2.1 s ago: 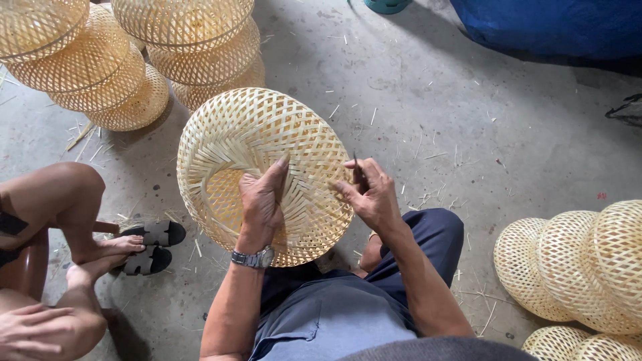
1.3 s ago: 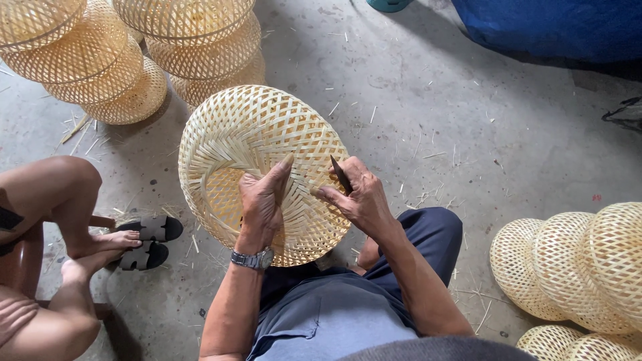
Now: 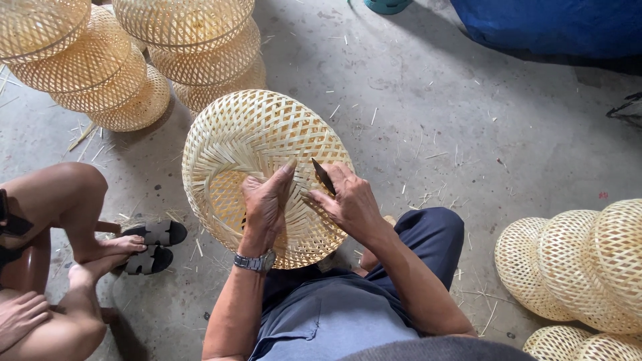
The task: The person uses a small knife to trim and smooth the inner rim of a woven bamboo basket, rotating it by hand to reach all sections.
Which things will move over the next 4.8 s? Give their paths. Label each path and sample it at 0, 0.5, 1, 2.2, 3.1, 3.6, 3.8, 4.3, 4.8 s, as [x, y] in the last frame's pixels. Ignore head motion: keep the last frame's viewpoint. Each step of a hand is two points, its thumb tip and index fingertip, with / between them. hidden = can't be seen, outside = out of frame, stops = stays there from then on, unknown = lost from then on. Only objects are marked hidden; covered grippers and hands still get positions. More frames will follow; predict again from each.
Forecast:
round woven bamboo basket: [268, 178] [266, 180] [270, 171] [236, 155] [273, 158] [279, 146] [273, 139] [263, 143] [276, 155]
small knife with wooden handle: [333, 191] [329, 193] [381, 204] [337, 191] [435, 189] [387, 196] [377, 197] [381, 196] [407, 202]
left hand: [287, 167]/[287, 160] [287, 169]/[286, 159] [272, 164]/[270, 155] [285, 165]/[279, 156] [292, 153]/[292, 148] [299, 155]/[299, 149] [302, 156]/[302, 145] [299, 158]/[297, 143] [301, 155]/[305, 152]
right hand: [310, 195]/[318, 169] [307, 195]/[312, 171] [355, 181]/[363, 160] [322, 190]/[331, 147] [418, 168]/[425, 138] [366, 195]/[379, 147] [355, 195]/[366, 149] [353, 193]/[365, 144] [360, 193]/[340, 169]

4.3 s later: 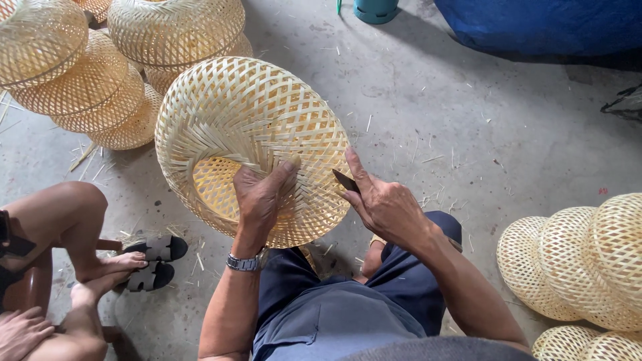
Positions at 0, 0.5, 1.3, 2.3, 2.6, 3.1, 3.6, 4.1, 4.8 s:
round woven bamboo basket: [253, 152] [267, 164] [290, 171] [265, 165] [263, 165] [260, 168] [254, 171] [246, 173] [253, 181]
small knife with wooden handle: [371, 199] [398, 203] [440, 176] [352, 206] [346, 205] [377, 201] [351, 197] [342, 196] [365, 204]
left hand: [289, 165]/[286, 151] [290, 162]/[295, 159] [289, 155]/[292, 145] [282, 168]/[284, 179] [284, 167]/[292, 175] [280, 173]/[285, 167] [286, 179]/[290, 174] [286, 183]/[289, 176] [270, 186]/[273, 177]
right hand: [344, 197]/[352, 148] [352, 197]/[330, 174] [428, 159]/[446, 131] [323, 200]/[325, 173] [316, 204]/[313, 172] [352, 179]/[350, 154] [320, 193]/[326, 175] [311, 190]/[321, 177] [333, 191]/[341, 176]

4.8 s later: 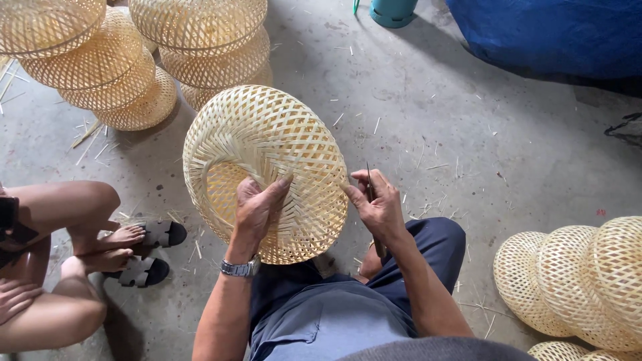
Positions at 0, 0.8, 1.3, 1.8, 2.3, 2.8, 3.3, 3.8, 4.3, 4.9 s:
round woven bamboo basket: [266, 174] [271, 179] [272, 180] [274, 177] [278, 172] [278, 164] [258, 156] [276, 164] [287, 170] [288, 168]
small knife with wooden handle: [375, 208] [364, 192] [366, 192] [363, 194] [374, 203] [379, 200] [345, 196] [370, 207] [404, 196] [423, 196]
left hand: [282, 181]/[286, 172] [302, 189]/[303, 183] [309, 194]/[311, 190] [309, 191]/[311, 187] [284, 174]/[286, 187] [297, 164]/[289, 153] [308, 176]/[294, 166] [326, 183]/[313, 170] [317, 183]/[310, 163] [325, 197]/[322, 166]
right hand: [345, 191]/[354, 177] [331, 191]/[337, 171] [327, 187]/[340, 175] [332, 189]/[339, 175] [342, 194]/[358, 166] [368, 186]/[370, 159] [327, 189]/[337, 148] [352, 196]/[350, 172] [377, 191]/[378, 151] [361, 199]/[348, 159]

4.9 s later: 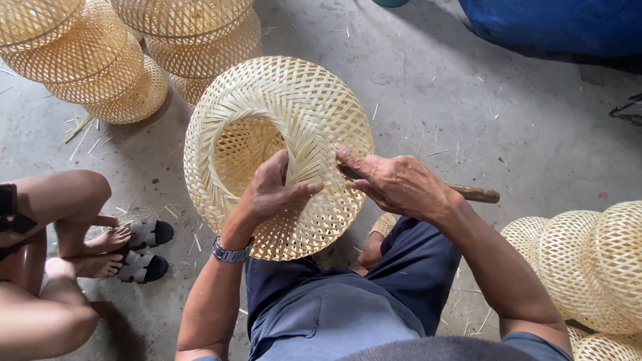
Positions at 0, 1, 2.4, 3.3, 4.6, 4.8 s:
round woven bamboo basket: [278, 157] [270, 157] [272, 163] [245, 154] [243, 170] [253, 168]
small knife with wooden handle: [416, 183] [413, 188] [423, 162] [339, 185] [339, 188] [344, 191]
left hand: [316, 186]/[313, 155] [310, 181]/[304, 155] [305, 180]/[295, 165] [310, 171]/[295, 165] [297, 179]/[287, 170] [285, 178]/[280, 179]
right hand: [353, 188]/[339, 147] [354, 188]/[341, 150] [397, 129]/[399, 97] [325, 175]/[325, 147] [316, 181]/[307, 149] [320, 185]/[307, 158]

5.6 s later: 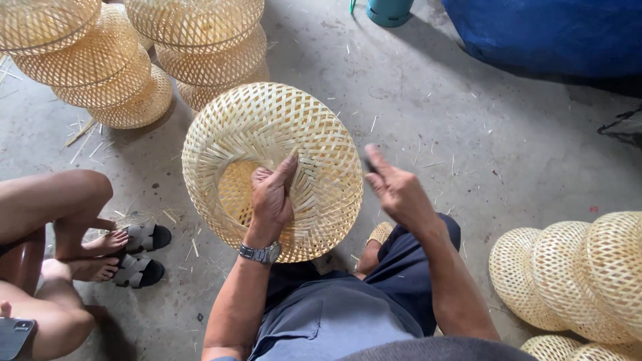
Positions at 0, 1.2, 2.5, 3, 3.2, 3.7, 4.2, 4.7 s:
round woven bamboo basket: [272, 172] [273, 169] [264, 167] [262, 164] [259, 170] [271, 173] stops
small knife with wooden handle: [389, 189] [365, 193] [391, 178] [345, 188] [344, 198] [377, 196] [383, 223] [389, 206]
left hand: [289, 162]/[287, 164] [307, 168]/[312, 161] [296, 167]/[299, 163] [311, 169]/[316, 166] [312, 170]/[318, 172] [302, 168]/[303, 172] [302, 168]/[303, 169] [296, 163]/[284, 180]
right hand: [370, 174]/[374, 140] [338, 188]/[334, 149] [375, 163]/[396, 134] [329, 184]/[337, 144] [327, 188]/[325, 156] [352, 188]/[356, 148] [330, 221]/[327, 174] [347, 193]/[357, 146]

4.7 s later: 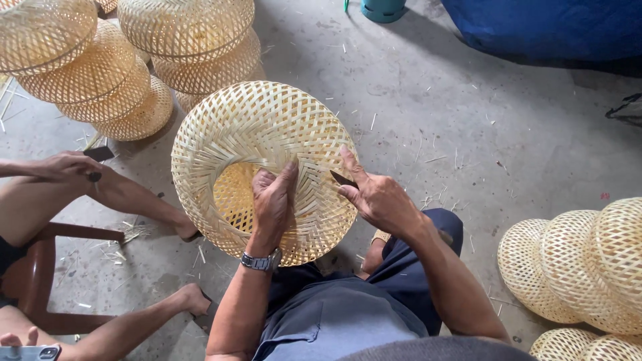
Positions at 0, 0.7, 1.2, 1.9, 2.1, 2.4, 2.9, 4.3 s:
small knife with wooden handle: [381, 203] [396, 193] [393, 193] [403, 185] [393, 189] [394, 207] [342, 198] [363, 199]
left hand: [289, 166]/[278, 182] [298, 171]/[301, 169] [302, 175]/[310, 167] [306, 183]/[315, 171] [305, 185]/[314, 173] [307, 185]/[310, 179] [313, 189]/[315, 186] [288, 179]/[281, 196]
right hand: [339, 192]/[345, 145] [339, 191]/[329, 154] [337, 196]/[314, 176] [339, 194]/[320, 159] [339, 187]/[315, 168] [369, 169]/[366, 138] [324, 188]/[325, 157] [346, 187]/[342, 161]

